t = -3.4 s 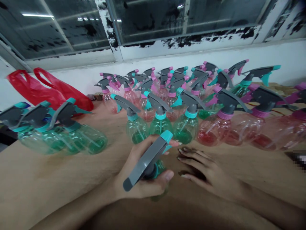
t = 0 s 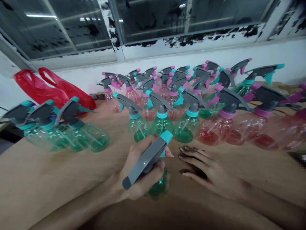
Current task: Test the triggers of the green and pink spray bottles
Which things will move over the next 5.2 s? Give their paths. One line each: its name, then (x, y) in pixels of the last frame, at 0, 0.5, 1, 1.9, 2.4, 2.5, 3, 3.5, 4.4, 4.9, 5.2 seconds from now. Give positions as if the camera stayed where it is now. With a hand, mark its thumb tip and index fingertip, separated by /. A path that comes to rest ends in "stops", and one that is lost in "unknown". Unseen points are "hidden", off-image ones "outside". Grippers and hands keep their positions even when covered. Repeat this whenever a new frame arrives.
green spray bottle with grey and teal trigger: (153, 169) (154, 168) (154, 168) (154, 168) (153, 169) (153, 169) (155, 172) (131, 154) (106, 137) (111, 129) (111, 127)
left hand: (163, 168)/(170, 158) (164, 167)/(178, 143) stops
right hand: (188, 174)/(180, 159) (187, 174)/(180, 159) (187, 174)/(180, 159) (187, 174)/(180, 158) (187, 174)/(180, 159) (187, 174)/(180, 159) (187, 174)/(179, 159) (187, 175)/(179, 160) (132, 132)/(140, 116) (129, 129)/(136, 110) (128, 130)/(139, 111)

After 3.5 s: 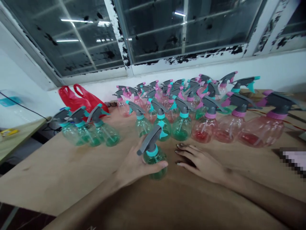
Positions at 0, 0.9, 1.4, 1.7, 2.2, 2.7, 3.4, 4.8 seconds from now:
green spray bottle with grey and teal trigger: (137, 143) (119, 133) (123, 128) (123, 126) stops
green spray bottle with grey and teal trigger: (142, 121) (140, 123) (142, 123) (144, 123) (142, 130) (144, 156) (156, 160) (160, 143)
right hand: (181, 165)/(176, 153) (138, 129)/(144, 117) (136, 127)/(142, 113) (135, 128)/(144, 114) (130, 134)/(147, 119) (140, 169)/(148, 147) (178, 187)/(179, 157) (194, 170)/(188, 155)

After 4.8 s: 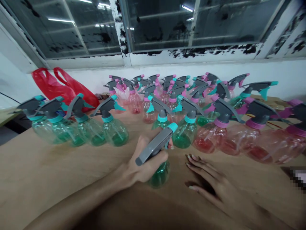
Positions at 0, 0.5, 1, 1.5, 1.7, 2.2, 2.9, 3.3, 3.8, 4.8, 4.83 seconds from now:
left hand: (165, 152)/(173, 149) (167, 149)/(177, 137) (167, 149)/(178, 137) (166, 149)/(178, 138) (165, 149)/(177, 138) (163, 152)/(171, 149) (165, 149)/(175, 142) (165, 148)/(175, 141) stops

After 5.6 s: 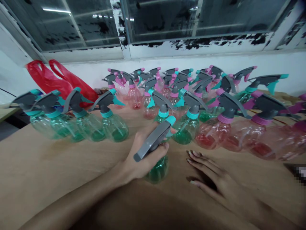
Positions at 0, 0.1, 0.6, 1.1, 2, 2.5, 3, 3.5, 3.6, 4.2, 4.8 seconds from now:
left hand: (166, 143)/(175, 137) (166, 143)/(176, 136) (167, 143)/(176, 134) (167, 142)/(176, 134) (166, 143)/(176, 133) (163, 144)/(170, 141) (168, 141)/(176, 132) (168, 141)/(176, 131) (168, 141)/(176, 131) (169, 142)/(176, 131) (166, 144)/(173, 140)

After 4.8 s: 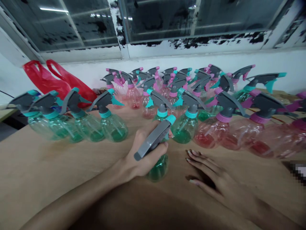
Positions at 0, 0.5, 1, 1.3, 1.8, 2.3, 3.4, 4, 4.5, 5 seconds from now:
green spray bottle with grey and teal trigger: (155, 151) (156, 154) (159, 158) (158, 159) (131, 141) (132, 123) (133, 120) stops
green spray bottle with grey and teal trigger: (162, 116) (162, 116) (162, 116) (162, 116) (162, 116) (163, 119) (161, 173) (155, 170) (160, 152) (160, 149)
left hand: (165, 144)/(171, 140) (172, 145)/(173, 129) (174, 156)/(166, 128) (169, 167)/(159, 142) (136, 146)/(129, 136) (137, 128)/(129, 119) (182, 188)/(166, 134) (166, 167)/(179, 152) (171, 145)/(179, 137) (171, 143)/(179, 138)
right hand: (194, 180)/(187, 161) (193, 180)/(186, 161) (193, 181)/(187, 160) (194, 181)/(187, 161) (179, 152)/(178, 140) (155, 129)/(169, 113) (159, 216)/(167, 166) (162, 211)/(168, 162) (191, 189)/(185, 160) (192, 186)/(185, 161)

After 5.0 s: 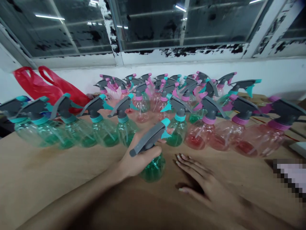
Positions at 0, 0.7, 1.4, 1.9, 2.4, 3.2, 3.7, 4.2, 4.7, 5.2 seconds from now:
left hand: (159, 146)/(168, 141) (161, 147)/(174, 133) (162, 147)/(174, 137) (163, 148)/(167, 144) unknown

